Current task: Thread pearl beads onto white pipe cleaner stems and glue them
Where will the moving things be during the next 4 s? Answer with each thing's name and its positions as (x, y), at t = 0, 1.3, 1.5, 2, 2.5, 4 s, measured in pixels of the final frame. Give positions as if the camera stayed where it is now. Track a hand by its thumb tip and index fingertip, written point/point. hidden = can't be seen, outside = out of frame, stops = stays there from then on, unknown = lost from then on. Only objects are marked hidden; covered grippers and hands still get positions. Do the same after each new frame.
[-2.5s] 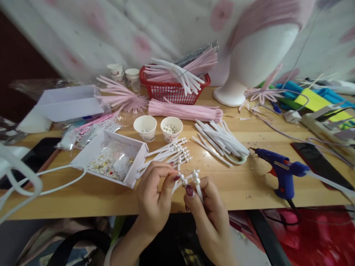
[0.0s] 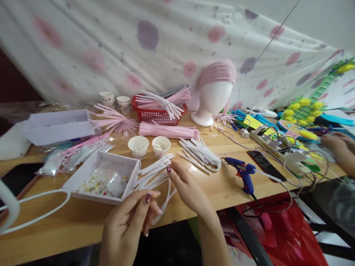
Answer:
left hand: (148, 193)/(153, 201) (213, 209)/(206, 210) (227, 202)/(228, 204) (241, 254)/(250, 246) (208, 231)/(212, 235) (170, 168)/(171, 165)

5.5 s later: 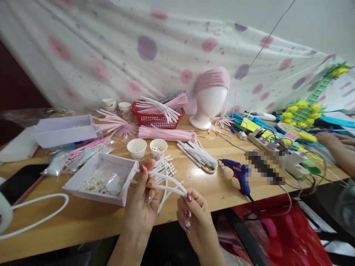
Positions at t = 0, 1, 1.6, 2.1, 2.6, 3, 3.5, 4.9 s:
folded white pipe cleaner stem: (168, 184) (178, 186) (195, 171) (203, 175) (241, 172) (206, 185) (233, 170) (209, 165)
left hand: (147, 161)/(148, 164) (178, 162)/(178, 170) (173, 139)/(169, 135) (183, 130)/(178, 144) (162, 124)/(166, 133) (163, 135)/(184, 132) (151, 131)/(170, 143) (186, 172)/(187, 160)
right hand: (186, 195)/(182, 204) (178, 193)/(168, 189) (192, 172)/(184, 172) (202, 173)/(193, 180) (230, 168)/(225, 177) (182, 180)/(187, 175) (221, 162)/(217, 167) (189, 163)/(186, 171)

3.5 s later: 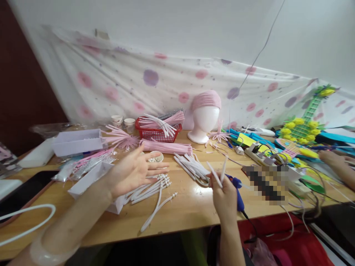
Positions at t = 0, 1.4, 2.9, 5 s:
folded white pipe cleaner stem: (220, 181) (198, 175) (250, 201) hidden
left hand: (147, 143)/(164, 154) (176, 181)/(178, 170) (178, 153)/(174, 156) (155, 172)/(150, 189)
right hand: (209, 173)/(207, 178) (179, 173)/(178, 181) (242, 188)/(227, 190) unknown

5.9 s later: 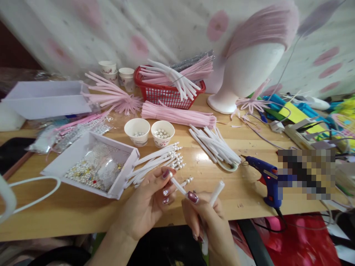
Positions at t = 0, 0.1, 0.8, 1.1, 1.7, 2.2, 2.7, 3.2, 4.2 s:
folded white pipe cleaner stem: (203, 208) (203, 208) (203, 211) (198, 207) (175, 242) (172, 239) (172, 242) (195, 223) (215, 195)
large pearl bead: hidden hidden hidden hidden (143, 220) (138, 226) (139, 226) (162, 198) (242, 181)
large pearl bead: hidden hidden hidden hidden (158, 176) (156, 185) (158, 192) (194, 182) (212, 165)
left hand: (176, 173)/(172, 173) (177, 174)/(173, 173) (177, 178)/(175, 179) (179, 180)/(178, 179) (160, 165)/(164, 157) (162, 175)/(165, 164) (166, 182)/(173, 169) (147, 169)/(148, 176) (179, 173)/(185, 173)
right hand: (186, 188)/(195, 238) (185, 188)/(195, 238) (184, 190)/(192, 239) (187, 184)/(181, 199) (171, 204)/(180, 250) (169, 198)/(183, 242) (166, 199)/(182, 242) (192, 198)/(189, 222) (207, 184)/(196, 186)

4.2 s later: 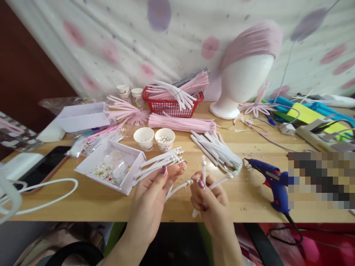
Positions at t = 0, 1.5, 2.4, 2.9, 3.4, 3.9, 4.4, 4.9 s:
folded white pipe cleaner stem: (206, 188) (205, 195) (198, 192) (228, 200) (207, 194) (193, 190) (194, 189) (198, 198)
large pearl bead: (230, 176) (224, 202) (221, 189) (261, 191) (223, 176) (202, 168) (204, 170) (220, 195)
large pearl bead: (204, 163) (203, 170) (195, 168) (224, 170) (201, 167) (186, 166) (186, 167) (181, 174)
left hand: (172, 166)/(178, 167) (171, 183)/(178, 179) (179, 178)/(184, 179) (166, 135)/(163, 159) (192, 146)/(201, 142) (152, 139)/(151, 133) (158, 139)/(158, 135) (144, 151)/(148, 171)
right hand: (198, 178)/(191, 182) (188, 179)/(178, 180) (182, 181)/(174, 194) (222, 183)/(205, 191) unknown

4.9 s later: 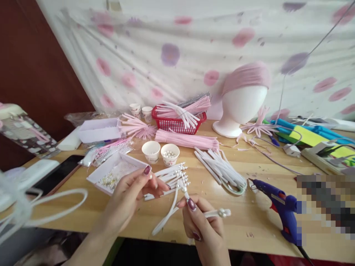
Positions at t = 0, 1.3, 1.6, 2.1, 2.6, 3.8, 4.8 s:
folded white pipe cleaner stem: (200, 215) (196, 200) (190, 204) (224, 198) (191, 215) (191, 212) (199, 211)
large pearl bead: (221, 213) (215, 210) (203, 218) (231, 196) (208, 223) (202, 205) (211, 219)
large pearl bead: (185, 189) (201, 185) (192, 189) (223, 176) (178, 199) (179, 192) (199, 193)
small pearl bead: (150, 176) (169, 186) (170, 186) (166, 183) (170, 184) (155, 178) (159, 184)
left hand: (152, 165)/(153, 184) (167, 180)/(173, 187) (172, 187)/(171, 184) (162, 177)/(167, 180) (171, 183)/(174, 181) (155, 169)/(166, 171) (158, 175)/(166, 174)
right hand: (191, 199)/(178, 211) (182, 191)/(180, 198) (171, 191)/(169, 193) (204, 179)/(210, 189) (182, 198)/(178, 224) (181, 194)/(176, 211) (178, 195)/(175, 200)

